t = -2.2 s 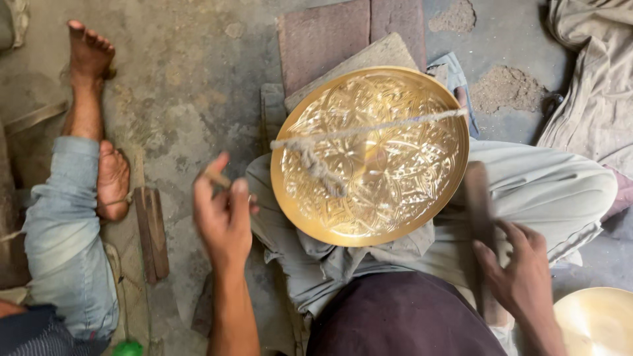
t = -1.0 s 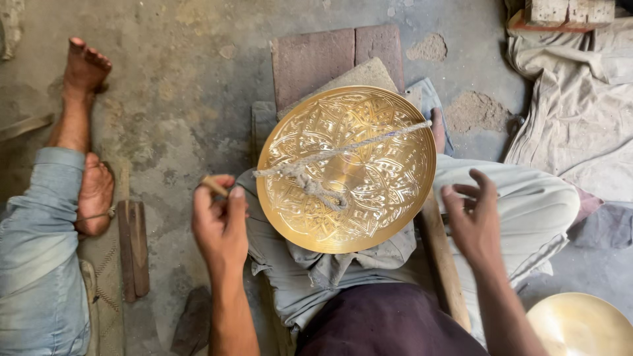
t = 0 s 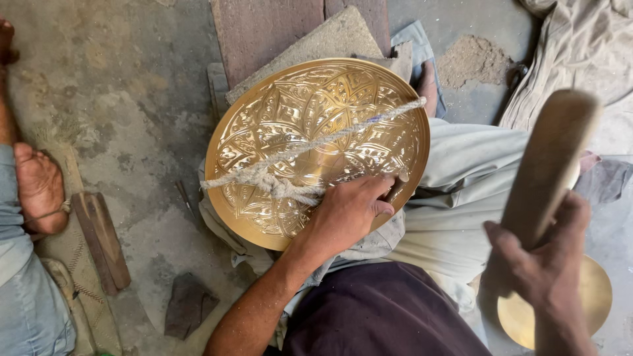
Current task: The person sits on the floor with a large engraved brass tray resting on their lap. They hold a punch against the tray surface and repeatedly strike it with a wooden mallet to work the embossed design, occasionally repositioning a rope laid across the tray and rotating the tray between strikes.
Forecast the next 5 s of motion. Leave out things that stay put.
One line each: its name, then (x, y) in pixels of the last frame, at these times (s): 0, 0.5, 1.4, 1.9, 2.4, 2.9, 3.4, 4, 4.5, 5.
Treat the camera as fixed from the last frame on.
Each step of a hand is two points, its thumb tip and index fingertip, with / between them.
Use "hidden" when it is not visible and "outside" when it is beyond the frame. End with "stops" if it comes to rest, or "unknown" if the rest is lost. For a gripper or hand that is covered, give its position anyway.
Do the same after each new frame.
wooden mallet: (539, 188) (498, 190) (518, 169) (480, 202) (499, 197) (498, 191) (475, 213) (473, 209) (501, 208) (461, 214)
left hand: (393, 206)/(393, 184) (391, 204)/(386, 184) (400, 205)/(389, 181) (402, 208)/(392, 187) (401, 209)/(395, 185) (396, 207)/(389, 185) (391, 205)/(385, 187) (390, 209)/(383, 189) (388, 208)/(383, 184) (386, 209)/(379, 189)
right hand: (489, 227)/(537, 199) (510, 190)/(512, 171) (534, 193)/(525, 155) (534, 213)/(532, 167) (526, 215)/(528, 174) (522, 215)/(510, 179) (514, 215)/(508, 182) (513, 212)/(510, 171) (511, 216)/(500, 181) (501, 222)/(504, 184)

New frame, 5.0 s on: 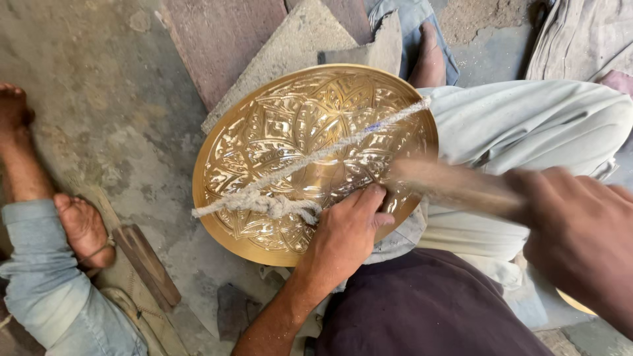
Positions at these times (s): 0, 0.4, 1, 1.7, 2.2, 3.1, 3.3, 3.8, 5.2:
wooden mallet: (490, 194) (505, 177) (500, 179) (538, 179) (511, 231) (351, 205) (304, 230) (321, 228) (499, 169)
small engraving punch: (386, 199) (388, 201) (381, 199) (387, 204) (393, 220) (311, 231) (314, 237) (311, 245) (373, 204)
left hand: (394, 218)/(382, 197) (393, 219)/(384, 195) (386, 217)/(378, 195) (379, 222)/(378, 202) (370, 231)/(397, 213) (333, 234)/(316, 235) (332, 235)/(315, 235) (326, 239)/(302, 227) (367, 218)/(371, 194)
right hand: (534, 213)/(531, 169) (537, 215)/(524, 173) (532, 192)/(530, 152) (520, 219)/(530, 178) (495, 251)/(509, 221) (436, 184)/(405, 149) (390, 191)/(350, 161) (396, 198)/(367, 171) (511, 201)/(505, 160)

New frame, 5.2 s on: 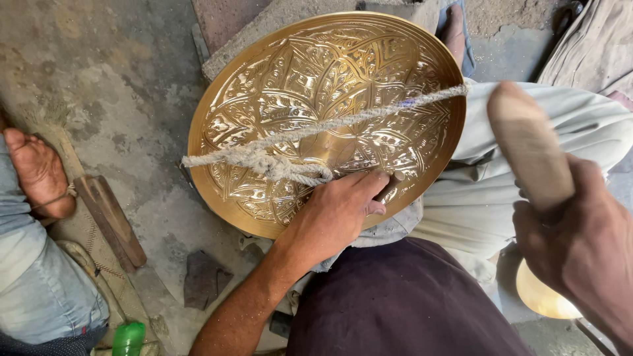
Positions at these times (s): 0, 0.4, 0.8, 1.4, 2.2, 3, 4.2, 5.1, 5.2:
engraved brass tray: (326, 126) (326, 126) (326, 126) (326, 126) (320, 153) (320, 138) stops
wooden mallet: (539, 168) (534, 167) (502, 181) (556, 196) (461, 304) (506, 237) (585, 156) (629, 87) (531, 140)
small engraving punch: (388, 187) (389, 187) (387, 188) (304, 227) (151, 166) (402, 177) (436, 171) (408, 157) (406, 166)
knotted white rope: (297, 134) (297, 134) (297, 134) (297, 134) (284, 144) (292, 144) stops
left hand: (378, 202)/(389, 177) (376, 203)/(389, 176) (371, 202)/(389, 174) (327, 228)/(314, 210) (194, 182)/(176, 164) (422, 194)/(412, 161) (442, 185)/(438, 158) (422, 176)/(407, 152) (420, 178)/(406, 157)
right hand: (531, 204)/(535, 160) (526, 212)/(532, 172) (524, 218)/(519, 182) (517, 224)/(550, 199) (446, 113)/(482, 40) (465, 236)/(502, 216) outside/(621, 126) (608, 137)/(586, 88) (607, 133)/(579, 88)

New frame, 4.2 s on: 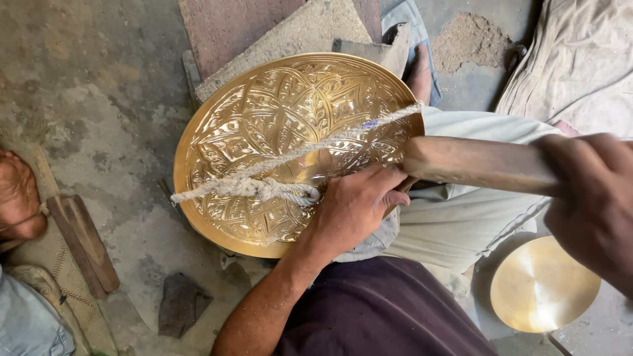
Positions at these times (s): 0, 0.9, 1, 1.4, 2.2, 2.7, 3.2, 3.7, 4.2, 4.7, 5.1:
wooden mallet: (514, 167) (532, 112) (468, 153) (480, 148) (521, 144) (510, 154) (524, 140) (535, 137) (541, 129) (500, 169) (500, 171)
small engraving punch: (405, 184) (379, 172) (378, 180) (370, 181) (378, 176) (380, 180) (384, 173) (384, 176) (385, 176) (381, 184) (383, 186)
left hand: (410, 197)/(406, 172) (392, 188)/(379, 167) (391, 190)/(378, 172) (388, 186)/(372, 170) (397, 183)/(381, 159) (398, 186)/(383, 166) (397, 187)/(380, 173) (396, 189)/(381, 173) (397, 192)/(383, 173) stops
right hand: (563, 175)/(548, 146) (538, 155)/(517, 115) (536, 151)/(511, 114) (534, 150)/(513, 107) (549, 164)/(520, 127) (542, 170)/(531, 135) (543, 155)/(540, 119) (541, 171)/(531, 122) (523, 176)/(532, 138) (526, 182)/(520, 153) (533, 181)/(527, 153)

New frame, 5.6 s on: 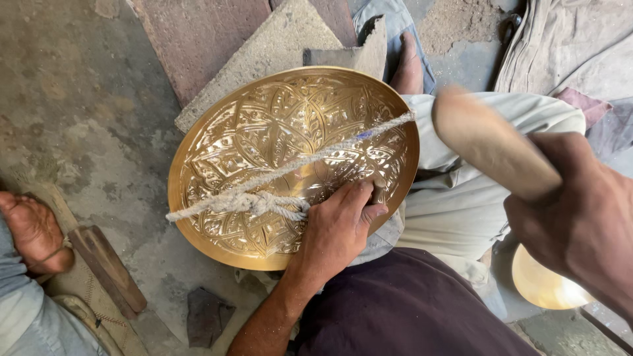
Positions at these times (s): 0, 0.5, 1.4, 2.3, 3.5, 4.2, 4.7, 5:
wooden mallet: (514, 160) (480, 192) (504, 143) (502, 161) (506, 202) (525, 193) (466, 227) (476, 219)
small engraving punch: (377, 192) (375, 202) (388, 177) (385, 187) (261, 250) (387, 220) (385, 223) (381, 221)
left hand: (387, 209)/(375, 185) (386, 212)/(378, 188) (399, 195)/(386, 172) (397, 198)/(383, 178) (290, 255)/(277, 243) (382, 237)/(383, 212) (373, 231)/(391, 215) (374, 235)/(384, 208)
right hand: (504, 176)/(505, 152) (516, 208)/(508, 170) (551, 164)/(523, 121) (548, 162)/(525, 124) (492, 240)/(515, 210) (490, 232)/(513, 195) (475, 242)/(494, 216) (477, 243)/(486, 209)

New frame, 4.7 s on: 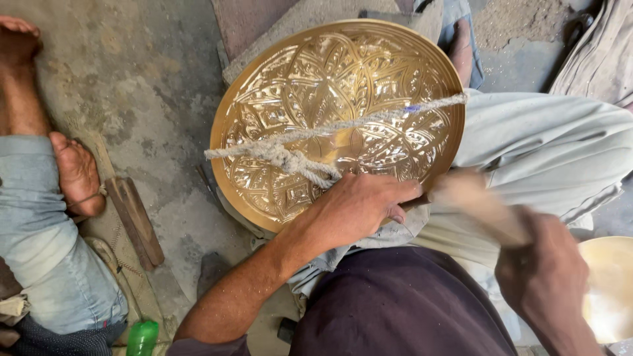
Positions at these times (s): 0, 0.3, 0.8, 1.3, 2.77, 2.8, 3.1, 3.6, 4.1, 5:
wooden mallet: (500, 222) (513, 212) (554, 223) (480, 231) (378, 156) (382, 175) (417, 183) (364, 165) (305, 180) (316, 189)
small engraving punch: (415, 201) (411, 198) (415, 200) (401, 204) (311, 200) (314, 206) (311, 199) (290, 215) hidden hidden
left hand: (401, 208)/(423, 192) (401, 211)/(416, 186) (391, 209)/(416, 194) (379, 209)/(398, 198) (331, 207)/(312, 204) (331, 207)/(312, 206) (325, 209)/(311, 201) (307, 214)/(297, 214) (308, 216)/(294, 215) (309, 219)/(295, 210)
right hand: (506, 239)/(533, 214) (510, 238)/(526, 203) (500, 257)/(524, 226) (493, 251)/(515, 225) (418, 161)/(405, 130) (421, 163)/(406, 131) (471, 190)/(433, 148) (402, 156)/(363, 123) (346, 164)/(298, 134) (348, 174)/(314, 147)

